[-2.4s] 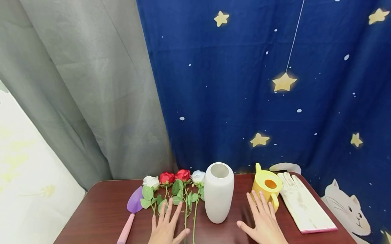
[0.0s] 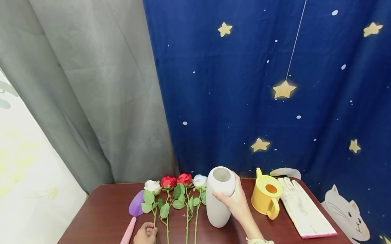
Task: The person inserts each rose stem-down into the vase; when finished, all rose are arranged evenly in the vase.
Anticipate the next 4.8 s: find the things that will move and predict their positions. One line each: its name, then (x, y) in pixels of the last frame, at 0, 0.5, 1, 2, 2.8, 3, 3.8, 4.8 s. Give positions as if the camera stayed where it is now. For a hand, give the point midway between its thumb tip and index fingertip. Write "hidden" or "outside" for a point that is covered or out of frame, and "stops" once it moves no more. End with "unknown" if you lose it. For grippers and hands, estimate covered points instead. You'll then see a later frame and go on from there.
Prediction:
white rose: (152, 186) (151, 187) (139, 187) (105, 189) (87, 205) (86, 207) (101, 171) (129, 162)

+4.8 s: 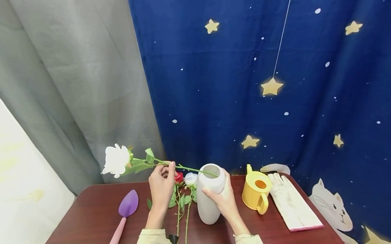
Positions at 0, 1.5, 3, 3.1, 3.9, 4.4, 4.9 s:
white rose: (117, 161) (162, 149) (202, 147) stops
left hand: (170, 166) (196, 170) (155, 226) (155, 228) stops

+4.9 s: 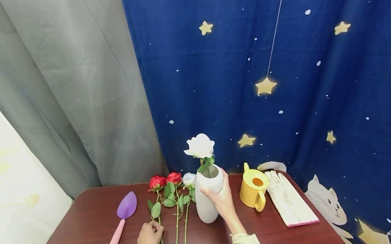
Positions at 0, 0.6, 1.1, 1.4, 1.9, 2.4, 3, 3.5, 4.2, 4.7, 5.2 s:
red rose: (158, 183) (158, 183) (156, 183) (154, 185) (154, 169) (151, 166) (126, 147) (93, 179) (89, 193) (92, 184) (75, 192)
left hand: (156, 231) (156, 228) (153, 226) (153, 225) (152, 220) (156, 216) (147, 212) (147, 207) (159, 191) (164, 182) (156, 178)

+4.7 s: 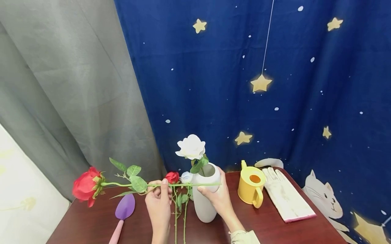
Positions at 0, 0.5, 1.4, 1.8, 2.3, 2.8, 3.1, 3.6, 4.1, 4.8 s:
red rose: (88, 186) (71, 194) (93, 157) (102, 143) (110, 140) (166, 126) (167, 127) (170, 132) stops
left hand: (161, 182) (153, 177) (166, 166) (173, 165) (178, 165) (194, 171) (195, 172) (182, 200) (173, 233) (172, 231)

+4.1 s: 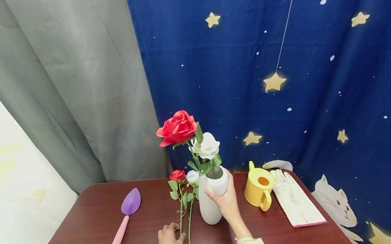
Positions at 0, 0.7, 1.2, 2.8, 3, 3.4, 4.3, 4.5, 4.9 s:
red rose: (177, 176) (177, 177) (177, 177) (180, 174) (181, 173) (178, 156) (134, 134) (115, 151) (90, 204)
left hand: (178, 232) (177, 230) (177, 230) (173, 230) (172, 227) (168, 220) (157, 211) (158, 209) (156, 194)

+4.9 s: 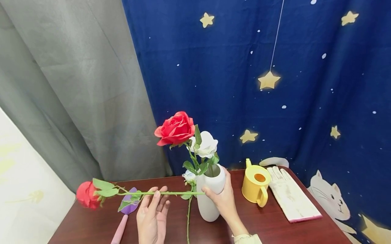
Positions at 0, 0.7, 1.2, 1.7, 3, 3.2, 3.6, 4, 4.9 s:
red rose: (89, 195) (52, 216) (65, 199) (89, 158) (119, 127) (142, 119) (140, 128) (167, 119) (142, 132)
left hand: (154, 190) (153, 179) (162, 174) (175, 164) (187, 159) (192, 161) (194, 160) (201, 166) (194, 165)

